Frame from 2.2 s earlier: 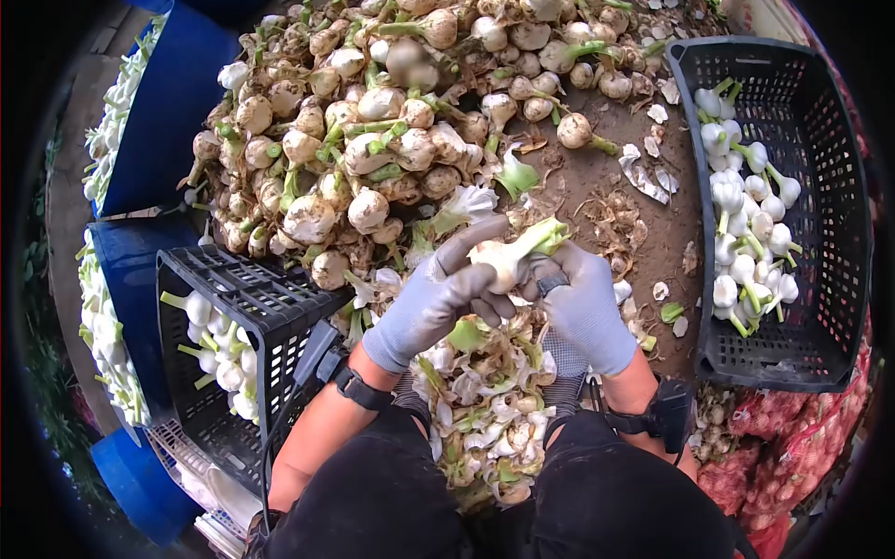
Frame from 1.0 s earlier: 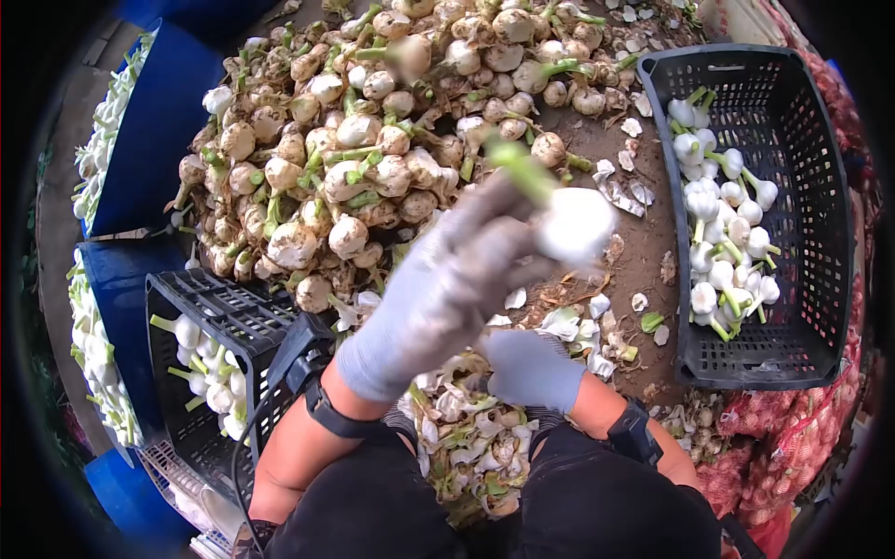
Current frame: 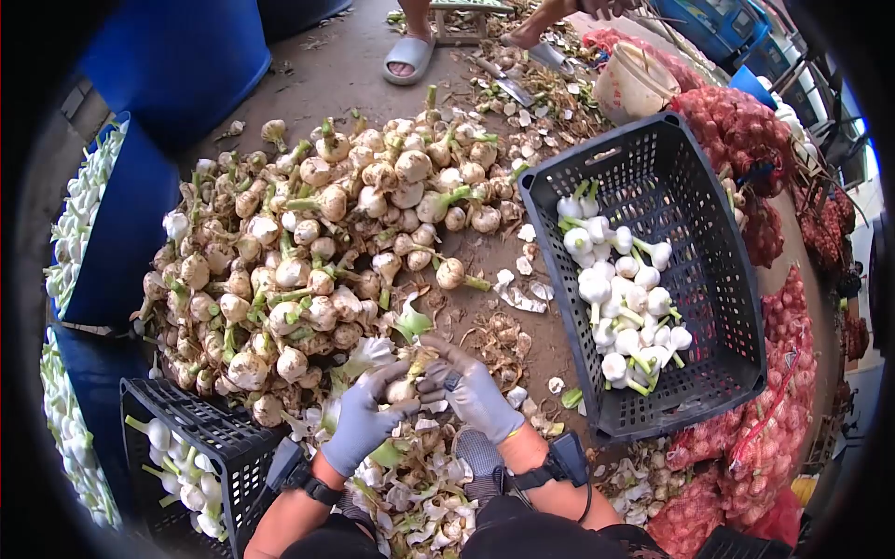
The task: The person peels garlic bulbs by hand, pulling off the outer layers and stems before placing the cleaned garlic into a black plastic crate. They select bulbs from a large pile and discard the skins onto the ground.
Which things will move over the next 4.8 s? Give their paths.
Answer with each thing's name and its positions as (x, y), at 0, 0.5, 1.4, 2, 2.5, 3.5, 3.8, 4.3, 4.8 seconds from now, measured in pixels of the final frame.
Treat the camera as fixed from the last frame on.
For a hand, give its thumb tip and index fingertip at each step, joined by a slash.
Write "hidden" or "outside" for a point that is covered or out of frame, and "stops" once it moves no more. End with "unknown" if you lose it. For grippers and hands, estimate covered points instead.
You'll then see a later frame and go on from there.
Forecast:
garlic bulb with ragged stem: (401, 393) (387, 389) (362, 389) (369, 383) (368, 408) (535, 323) hidden hidden hidden
garlic bulb with long green stem: (450, 274) (450, 274) (450, 274) (450, 274) (450, 274) (450, 274) (450, 274) (368, 386) (374, 405)
left hand: (420, 410)/(407, 368) (404, 404)/(394, 366) (384, 407)/(355, 370) (378, 400)/(371, 363) (396, 416)/(382, 393) (351, 373)/(358, 352) (379, 384)/(386, 375) (389, 404)/(372, 364) (384, 427)/(376, 376)
right hand: (426, 379)/(418, 362) (408, 380)/(401, 392) (393, 385)/(392, 382) (393, 387)/(391, 379) (401, 420)/(384, 400) (523, 347)/(503, 284) (475, 285)/(484, 247) (418, 368)/(405, 341) (404, 400)/(395, 402)

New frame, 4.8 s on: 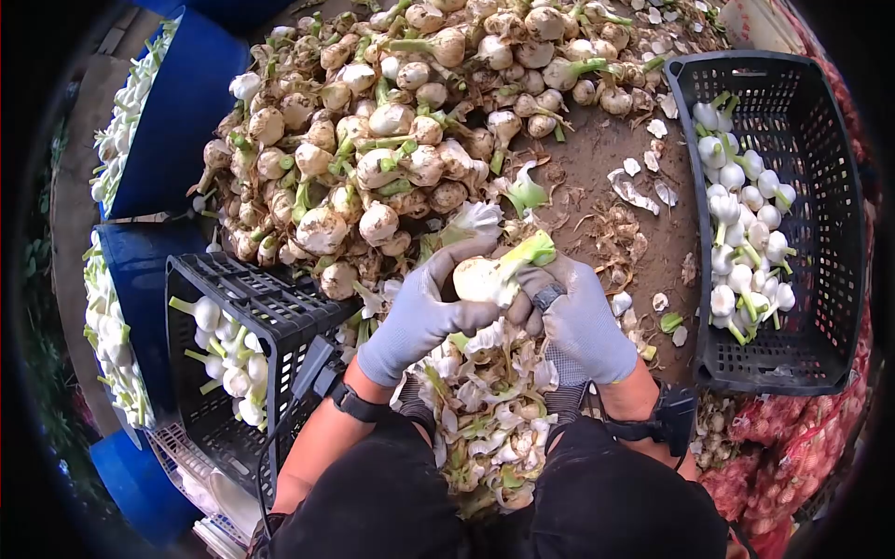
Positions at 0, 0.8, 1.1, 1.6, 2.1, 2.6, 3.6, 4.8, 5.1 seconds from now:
garlic bulb with long green stem: (478, 281) (466, 304) (443, 290) (447, 266) (837, 338) hidden hidden hidden hidden
dirt-stained garlic bulb: hidden hidden hidden hidden hidden (446, 255) (469, 273) (438, 258) (741, 223)
left hand: (496, 309)/(490, 243) (488, 297)/(480, 272) (407, 245)/(444, 246) (410, 235)/(444, 239) (451, 229)/(472, 198) (465, 283)/(440, 213) (435, 264)/(479, 240) (409, 244)/(433, 219) (397, 235)/(380, 188)
right hand: (524, 277)/(510, 279) (504, 324)/(496, 305) (524, 352)/(518, 343) (466, 289)/(478, 272) (456, 213)/(458, 170) (468, 248)/(453, 230) (512, 286)/(510, 267) (538, 319)/(536, 269) (657, 259)/(624, 183)

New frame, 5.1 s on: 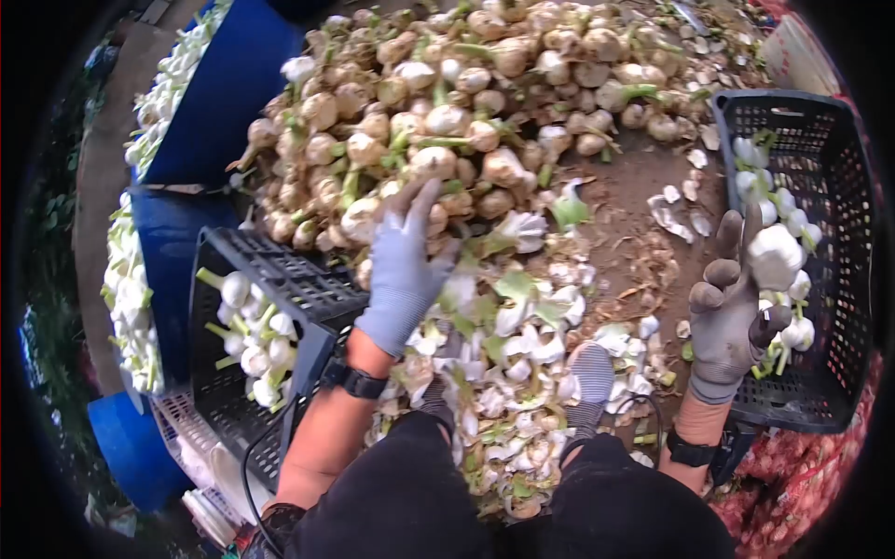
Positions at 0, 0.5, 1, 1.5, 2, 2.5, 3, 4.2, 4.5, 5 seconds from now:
garlic bulb with reddish base: (431, 218) (527, 301) (532, 296) (509, 285) (515, 302) (490, 271) (814, 261) hidden hidden hidden
round tan garlic bulb: (434, 164) (434, 164) (434, 164) (434, 164) (434, 164) (434, 164) (445, 161) (523, 260) (541, 285) (522, 286)
left hand: (447, 234)/(438, 186) (561, 328)/(578, 260) (555, 326)/(559, 263) (486, 252)/(527, 252) (510, 275)/(501, 248) (459, 250)/(491, 241) (458, 172)/(438, 124) (545, 353)/(544, 326) (537, 310)/(534, 260) (539, 322)/(534, 250)
right hand: (697, 284)/(671, 210) (582, 272)/(556, 280) (570, 291)/(551, 297) (563, 309)/(557, 290) (545, 319)/(537, 307) (532, 448)/(517, 435) (790, 314)/(770, 211) (595, 210)/(591, 194) (557, 264)/(548, 261) (553, 274)/(541, 273)

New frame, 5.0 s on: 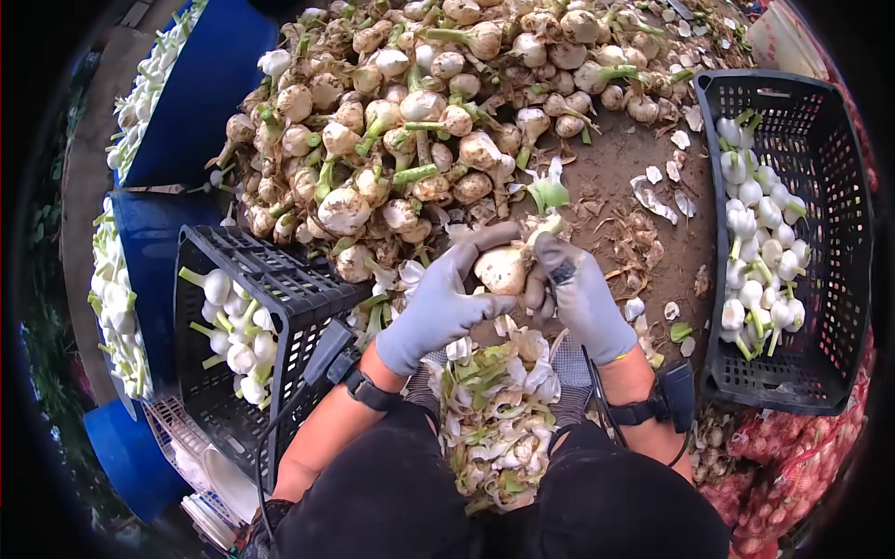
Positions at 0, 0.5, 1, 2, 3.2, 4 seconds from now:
round tan garlic bulb: (502, 270) (496, 276) (468, 245) (434, 217) hidden hidden
garlic bulb with brown patches: hidden hidden hidden hidden (457, 148) (477, 135)
left hand: (518, 305)/(511, 232) (513, 303)/(507, 238) (440, 259)/(462, 195) (381, 210)/(427, 193) (428, 269)/(435, 243) (482, 271)/(475, 240)
right hand: (532, 256)/(520, 256) (524, 262)/(520, 283) (521, 272)/(532, 249) (513, 432)/(502, 416) (434, 263)/(421, 210) (485, 178)/(466, 132)

